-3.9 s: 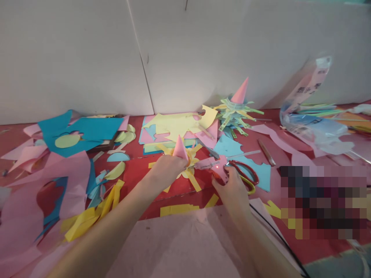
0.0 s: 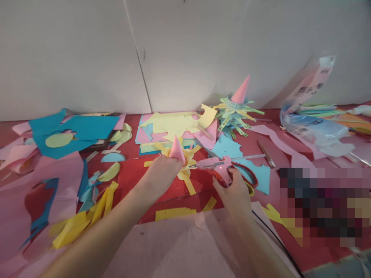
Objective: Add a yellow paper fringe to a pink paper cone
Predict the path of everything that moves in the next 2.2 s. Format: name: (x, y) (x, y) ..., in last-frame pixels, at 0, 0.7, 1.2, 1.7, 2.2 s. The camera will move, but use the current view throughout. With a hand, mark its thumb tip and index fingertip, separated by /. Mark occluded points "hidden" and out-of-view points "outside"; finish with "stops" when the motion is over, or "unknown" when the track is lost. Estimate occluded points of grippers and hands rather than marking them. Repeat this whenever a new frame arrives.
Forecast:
pink hot glue gun: (220, 167) (225, 165) stops
right hand: (215, 177)/(225, 171) (218, 175)/(230, 169) stops

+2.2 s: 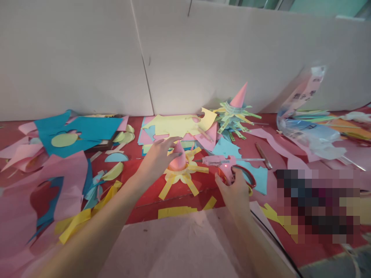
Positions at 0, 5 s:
pink hot glue gun: (225, 165) (214, 169)
left hand: (179, 152)/(181, 140) (179, 170)/(178, 175)
right hand: (217, 174)/(230, 168) (213, 180)/(218, 172)

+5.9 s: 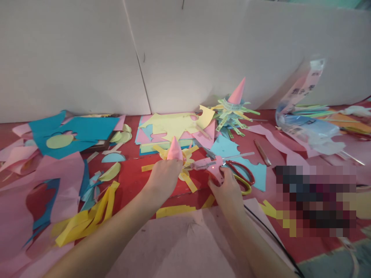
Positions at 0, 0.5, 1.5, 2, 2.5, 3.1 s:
pink hot glue gun: (213, 167) (213, 167) (213, 166) (213, 166) (214, 166) (223, 164)
left hand: (167, 174)/(174, 174) (167, 173)/(174, 174) (165, 173)/(175, 168) (167, 172)/(177, 167) (177, 165)/(175, 168) (177, 146)/(174, 140)
right hand: (212, 177)/(217, 170) (212, 177)/(217, 170) (211, 177)/(217, 170) (211, 177)/(217, 170) (212, 176)/(218, 169) (218, 173)/(228, 167)

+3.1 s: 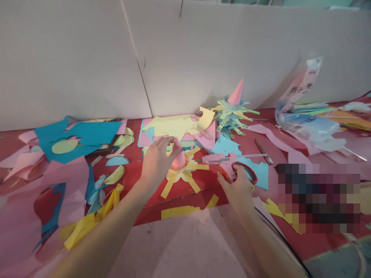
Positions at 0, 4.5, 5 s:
pink hot glue gun: (225, 164) (210, 169) (211, 168)
left hand: (180, 147)/(177, 142) (171, 175)/(175, 176) (170, 174)/(175, 175)
right hand: (221, 173)/(230, 167) (211, 180)/(213, 172) (212, 179)/(215, 172)

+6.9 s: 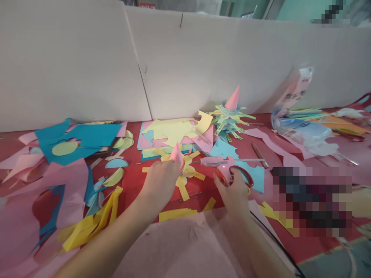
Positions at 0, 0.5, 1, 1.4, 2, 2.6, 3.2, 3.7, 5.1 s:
pink paper cone with yellow fringe: (178, 159) (178, 163) (176, 163) (176, 163) (175, 163) (175, 164) (186, 139) (175, 151) (175, 148)
pink hot glue gun: (223, 166) (250, 150) (243, 154) stops
left hand: (178, 169)/(175, 173) (168, 164)/(171, 158) (156, 166)/(159, 160) (157, 166)/(160, 161) (157, 166)/(160, 161) (157, 166)/(161, 161) (140, 160)/(158, 156) (149, 161)/(166, 162) (154, 162)/(156, 157)
right hand: (217, 174)/(228, 169) (247, 156)/(250, 155) (238, 148)/(236, 152) (202, 168)/(194, 162) (202, 150)/(203, 155) (176, 146)/(176, 146) (205, 115)/(206, 123) (180, 129)/(185, 135) (188, 130)/(188, 132)

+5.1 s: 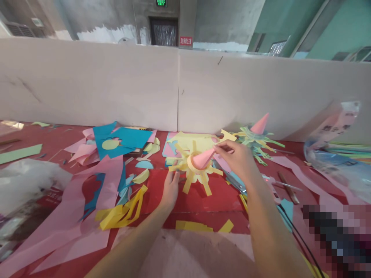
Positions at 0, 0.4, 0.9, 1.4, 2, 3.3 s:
pink paper cone with yellow fringe: (200, 161) (205, 166) (201, 177) stops
left hand: (178, 170)/(179, 166) (179, 172)/(173, 161) (179, 179)/(179, 172) (188, 182)/(190, 179) (190, 188)/(197, 184) (187, 190)/(197, 187)
right hand: (216, 148)/(215, 149) (218, 149)/(217, 151) (214, 167)/(214, 163) (220, 184)/(214, 181) (214, 189)/(206, 182) (214, 190)/(206, 185)

